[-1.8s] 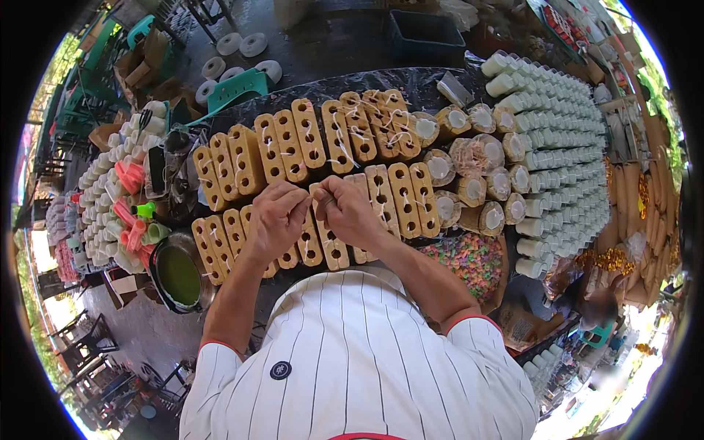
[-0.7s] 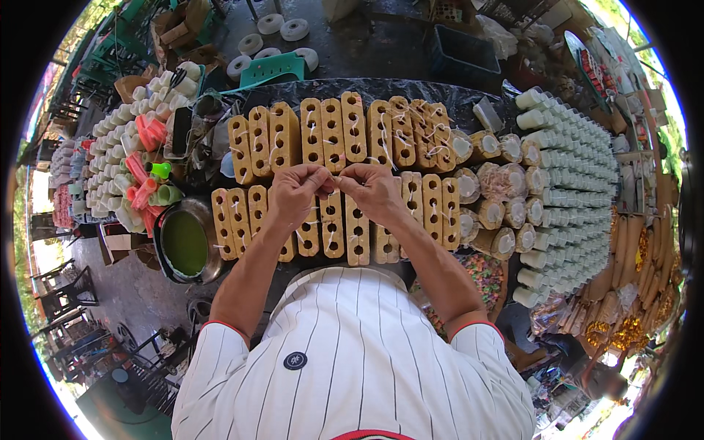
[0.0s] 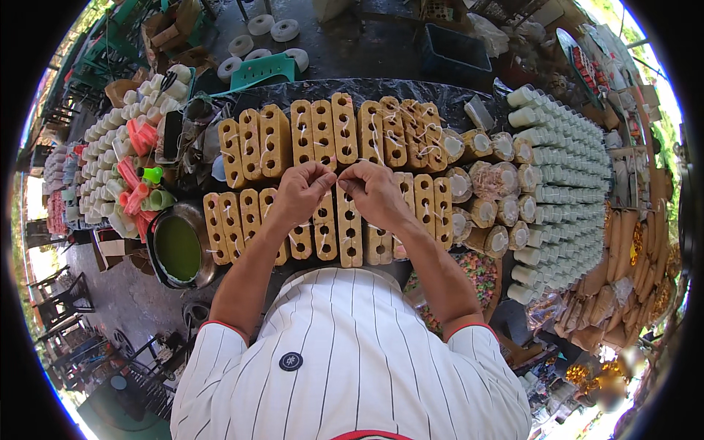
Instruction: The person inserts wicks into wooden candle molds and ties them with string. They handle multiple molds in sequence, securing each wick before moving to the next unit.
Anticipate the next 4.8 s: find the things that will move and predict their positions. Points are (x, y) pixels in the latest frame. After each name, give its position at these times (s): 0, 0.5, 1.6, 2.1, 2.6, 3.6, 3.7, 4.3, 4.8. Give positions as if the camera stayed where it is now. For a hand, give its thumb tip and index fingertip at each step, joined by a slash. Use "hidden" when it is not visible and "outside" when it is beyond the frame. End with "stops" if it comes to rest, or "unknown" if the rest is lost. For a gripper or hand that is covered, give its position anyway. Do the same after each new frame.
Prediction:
thin wooden wick-holder stick: (337, 177) (339, 176) (408, 166) (409, 166) (407, 164) (396, 156) stops
left hand: (331, 175)/(331, 183) (332, 175)/(328, 180) (365, 157)/(366, 152) (378, 145)/(391, 143) (375, 145)/(379, 138) (378, 148)/(376, 147) (376, 148)/(375, 147) (379, 150)/(379, 148) (386, 148)/(385, 148)
right hand: (345, 182)/(345, 180) (349, 186)/(346, 180) (409, 170)/(405, 171) (410, 171)/(408, 172) (408, 168)/(407, 170) (399, 156)/(399, 157) (393, 161)/(391, 166) (396, 157)/(393, 150) (400, 162)/(395, 153)

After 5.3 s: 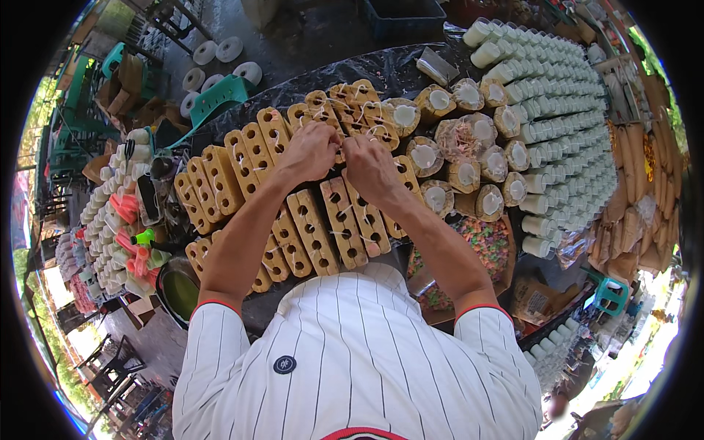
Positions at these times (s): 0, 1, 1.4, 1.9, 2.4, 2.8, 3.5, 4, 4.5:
thin wooden wick-holder stick: hidden hidden hidden hidden hidden hidden (473, 123) (390, 202) (337, 258)
left hand: (332, 144)/(332, 142) (333, 148)/(333, 146) (331, 141)/(335, 136) (340, 127)/(344, 106) (320, 176)/(319, 160) (327, 199)/(328, 185) (326, 218)/(326, 202) (379, 214)/(380, 200) (318, 265)/(326, 276)
right hand: (353, 158)/(348, 149) (351, 170)/(347, 161) (352, 165)/(348, 156) (478, 134)/(477, 130) (465, 139)/(465, 135) (462, 135)/(465, 131) (475, 126)/(474, 119) (410, 188)/(406, 180) (348, 240)/(342, 246)

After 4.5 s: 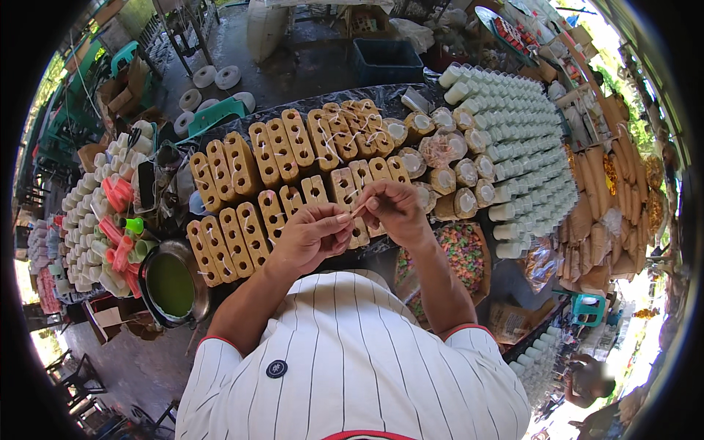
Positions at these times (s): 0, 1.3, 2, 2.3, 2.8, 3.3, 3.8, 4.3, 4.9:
thin wooden wick-holder stick: (357, 211) (386, 255) (369, 215) (377, 202) (344, 132) (323, 120) stops
white wick string: hidden (338, 129) (316, 121) (326, 114) (329, 109) (315, 107) stops
left hand: (343, 213)/(349, 225) (379, 252)/(376, 256) (310, 137)/(317, 135) (315, 130)/(320, 132) (308, 119)/(317, 116) (307, 117)/(304, 118) (306, 120)/(306, 120) (310, 118)/(309, 119) (313, 118)/(312, 118)
right hand: (366, 199)/(360, 206) (382, 255)/(375, 260) (374, 217)/(369, 220) (380, 204)/(376, 206) (347, 136)/(349, 144) (326, 123)/(331, 129) (322, 123)/(324, 125) (328, 131)/(324, 127) (326, 131)/(322, 124)

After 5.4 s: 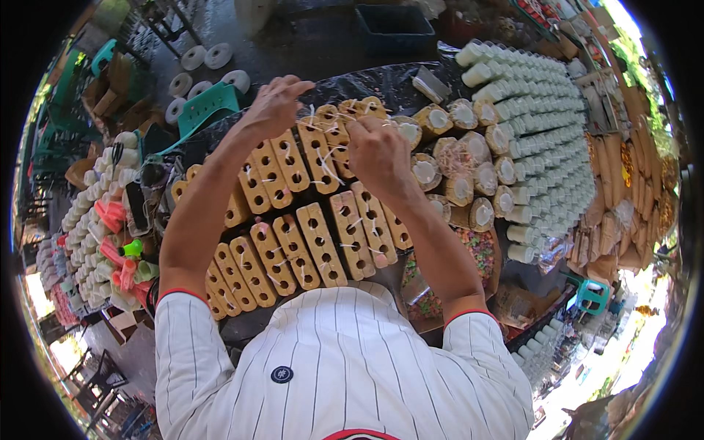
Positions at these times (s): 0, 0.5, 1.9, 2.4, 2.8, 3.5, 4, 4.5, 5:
thin wooden wick-holder stick: hidden hidden (416, 204) (363, 215) (319, 200) (253, 208) (255, 209) (250, 197) (338, 158)
left hand: (298, 105)/(308, 87) (289, 133)/(292, 110) (402, 207)/(403, 204) (359, 209)/(362, 216) (310, 197)/(317, 202) (244, 211)/(246, 208) (241, 201)/(249, 206) (243, 194)/(249, 197) (299, 158)/(305, 151)
right hand: (362, 136)/(361, 129) (464, 151)/(461, 149) (425, 208)/(424, 204) (367, 217)/(363, 218) (318, 205)/(318, 208) (260, 210)/(257, 207) (261, 212)/(258, 214) (249, 204)/(251, 209) (334, 161)/(333, 168)

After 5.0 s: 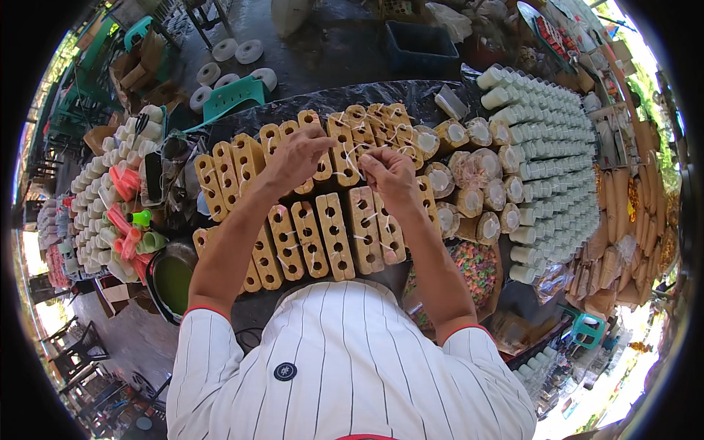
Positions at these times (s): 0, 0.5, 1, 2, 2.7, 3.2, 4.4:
thin wooden wick-holder stick: (364, 154) (389, 160) (360, 153) (343, 139) (333, 135) (343, 138) (343, 137)
left hand: (327, 149)/(334, 144) (339, 145)/(347, 142) (322, 135)/(330, 133) (330, 133)/(327, 132) (322, 129)/(322, 127) (328, 130)/(326, 127) (339, 130)/(337, 130)
right hand: (360, 156)/(358, 163) (386, 166)/(384, 170) (358, 158)/(358, 163) (350, 147)/(351, 150) (341, 157)/(341, 156) (349, 147)/(351, 146) (352, 146)/(345, 143)

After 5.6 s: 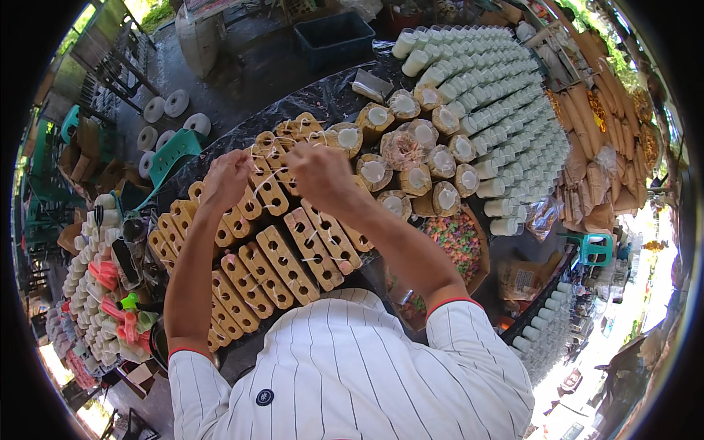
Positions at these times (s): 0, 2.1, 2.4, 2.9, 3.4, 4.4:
thin wooden wick-holder stick: hidden (379, 285) (388, 279) (380, 254) (386, 253) (368, 235)
left hand: (248, 161)/(245, 159) (367, 287)/(365, 287) (372, 281)/(367, 287) (366, 263)/(365, 266) (369, 266)/(372, 263) (354, 251)/(362, 243)
right hand: (307, 166)/(304, 164) (384, 285)/(383, 285) (404, 280)/(405, 275) (377, 264)/(370, 264) (386, 257)/(381, 254) (365, 246)/(361, 238)

